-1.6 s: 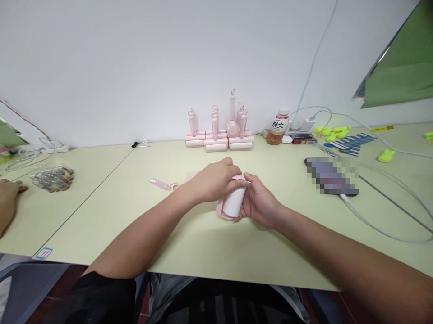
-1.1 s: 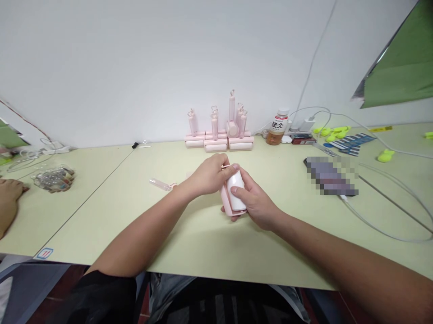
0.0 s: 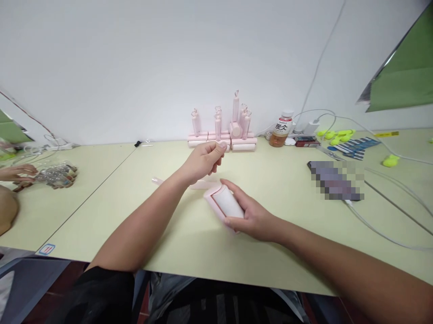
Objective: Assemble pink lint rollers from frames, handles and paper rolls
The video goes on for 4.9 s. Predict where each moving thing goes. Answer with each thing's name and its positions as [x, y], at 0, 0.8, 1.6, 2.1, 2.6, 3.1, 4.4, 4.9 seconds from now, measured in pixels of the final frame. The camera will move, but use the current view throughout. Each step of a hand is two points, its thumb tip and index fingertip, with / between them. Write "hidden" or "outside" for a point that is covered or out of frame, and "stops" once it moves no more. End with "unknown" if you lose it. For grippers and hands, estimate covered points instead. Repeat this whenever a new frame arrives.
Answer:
pink lint roller head with white roll: [225, 204] [239, 190] [243, 184] [247, 185] [247, 185] [247, 185] [246, 182] [250, 175]
pink roller handle with heart loop: [158, 181] [168, 185] [174, 181] [223, 187] [212, 181] [211, 184] [225, 188] [222, 185]
left hand: [228, 143]/[220, 159] [168, 189]/[170, 185] [179, 190]/[175, 188] [242, 186]/[238, 191] [201, 155]/[205, 166] [219, 175]/[207, 175] [232, 188]/[229, 197] [232, 185]/[232, 185]
right hand: [224, 224]/[219, 182] [236, 193]/[234, 178] [245, 186]/[247, 172] [234, 193]/[227, 180] [227, 200]/[230, 204] [225, 201]/[235, 209] [242, 187]/[245, 175] [250, 170]/[249, 174]

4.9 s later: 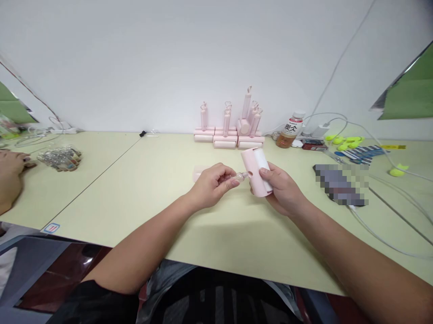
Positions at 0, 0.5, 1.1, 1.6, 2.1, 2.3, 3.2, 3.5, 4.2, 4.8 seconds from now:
pink lint roller head with white roll: [257, 172] [257, 172] [256, 173] [254, 175] [249, 179] [249, 179] [251, 167] [235, 184] [233, 186] [240, 177]
pink roller handle with heart loop: [231, 179] [232, 180] [232, 181] [230, 182] [228, 184] [228, 183] [255, 203] [262, 221] [264, 222] [262, 214]
translucent pink roller cover: [198, 174] [198, 174] [198, 174] [198, 174] [198, 174] [198, 174] [215, 167] [206, 162] [222, 160] [231, 163]
left hand: [238, 180]/[238, 180] [239, 181]/[239, 182] [238, 179]/[238, 186] [237, 182]/[235, 186] [238, 184]/[233, 189] [238, 181]/[232, 186] [215, 174]/[215, 152] [202, 149]/[195, 149] [216, 159]/[214, 158] [228, 174]/[225, 161]
right hand: [258, 168]/[255, 171] [257, 169]/[255, 170] [255, 172]/[252, 166] [250, 175]/[252, 166] [245, 180]/[247, 168] [251, 173]/[248, 166] [246, 176]/[241, 185] [235, 195]/[237, 205] [236, 194]/[237, 208] [241, 184]/[239, 199]

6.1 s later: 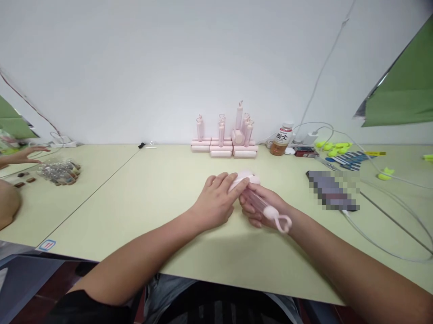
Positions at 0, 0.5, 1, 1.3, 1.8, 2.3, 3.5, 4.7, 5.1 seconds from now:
pink lint roller head with white roll: [244, 180] [196, 158] [200, 154] stops
pink roller handle with heart loop: [264, 207] [191, 142] [198, 140] stops
translucent pink roller cover: [236, 183] [197, 163] [200, 157] stops
left hand: [233, 205]/[246, 183] [189, 163]/[193, 155] [199, 157]/[191, 142] [199, 159]/[183, 147] [202, 167]/[196, 160] [181, 136]/[186, 140] [192, 138]/[198, 143] [189, 138]/[194, 143] unknown
right hand: [243, 184]/[241, 202] [235, 190]/[235, 195] [243, 163]/[254, 152] [243, 163]/[257, 150] [234, 181]/[237, 169] unknown

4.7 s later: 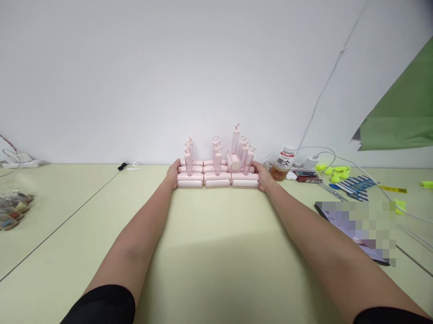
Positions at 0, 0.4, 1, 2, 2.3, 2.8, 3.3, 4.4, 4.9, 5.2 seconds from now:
pink lint roller frame: [233, 160] [233, 160] [234, 157] [251, 211] [245, 223] [230, 224] [229, 277] [224, 280] stops
pink roller handle with heart loop: [235, 140] [235, 140] [238, 137] [288, 219] [279, 222] [275, 244] outside outside stops
translucent pink roller cover: [235, 167] [235, 167] [234, 166] [193, 206] [190, 212] [177, 277] stops
white sticky paper roll: hidden hidden hidden [241, 213] [234, 224] [217, 218] [228, 252] [220, 225] stops
round pink end cap: hidden hidden hidden hidden hidden hidden hidden [238, 220] [244, 228] [245, 227]
right hand: [251, 162]/[246, 165] [264, 154]/[263, 154] [236, 131]/[238, 126] [275, 208]/[273, 208] [265, 214]/[265, 214] [259, 243]/[253, 225] [242, 257]/[246, 243] [238, 233]/[235, 214] [243, 231]/[240, 221] [242, 235]/[242, 222]

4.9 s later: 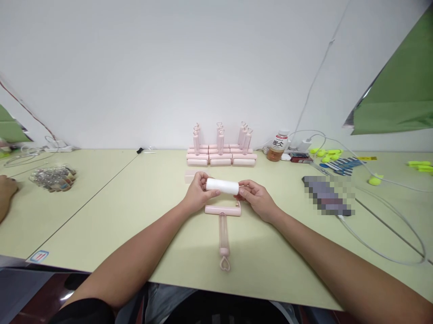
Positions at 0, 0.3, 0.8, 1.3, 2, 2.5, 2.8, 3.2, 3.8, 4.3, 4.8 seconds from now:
pink lint roller frame: [223, 211] [223, 211] [223, 211] [223, 211] [223, 211] [223, 211] [223, 211] [223, 211] [223, 211] [223, 211] [211, 214]
pink roller handle with heart loop: [224, 239] [224, 239] [224, 239] [224, 239] [224, 239] [224, 239] [224, 239] [224, 239] [224, 239] [224, 239] [215, 244]
white sticky paper roll: [223, 186] [222, 186] [223, 187] [220, 186] [222, 181] [222, 168] [180, 162] [182, 168] [178, 167] stops
round pink end cap: [239, 189] [240, 188] [242, 188] [239, 194] [237, 199] [235, 200] [229, 197] [227, 196] [225, 196] [205, 189] [201, 190]
round pink end cap: [206, 184] [206, 183] [206, 186] [206, 188] [204, 193] [202, 196] [202, 196] [202, 196] [203, 197] [194, 191] [193, 189]
left hand: [221, 191]/[208, 180] [221, 190]/[207, 179] [223, 191]/[207, 184] [217, 192]/[204, 188] [213, 187]/[210, 178] [211, 167]/[211, 163] [174, 150]/[177, 143] [179, 161]/[181, 159] [198, 198]/[204, 198] [191, 192]/[193, 194] [191, 190]/[194, 191]
right hand: [238, 189]/[238, 186] [237, 191]/[239, 186] [238, 187]/[246, 188] [234, 190]/[242, 185] [238, 193]/[237, 190] [238, 195]/[237, 192] [237, 195]/[236, 192] [223, 205]/[215, 198] [227, 197]/[220, 191] [208, 191]/[207, 194] [216, 210]/[218, 212]

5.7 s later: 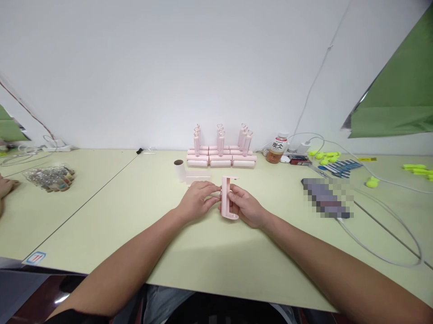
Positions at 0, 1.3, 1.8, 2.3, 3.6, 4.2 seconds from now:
pink lint roller frame: [226, 198] [227, 204] [229, 193] [201, 181] stops
pink roller handle with heart loop: [214, 195] [213, 202] [190, 175] [185, 177] [198, 189] [212, 186]
left hand: [218, 198]/[221, 191] [224, 209]/[222, 205] [199, 177]/[195, 176] [186, 183]/[188, 180] [201, 194]/[198, 187] [213, 188]/[209, 195]
right hand: [227, 191]/[223, 189] [224, 201]/[222, 200] [226, 192]/[227, 192] [210, 182]/[207, 178] [202, 190]/[204, 190] [209, 181]/[211, 185]

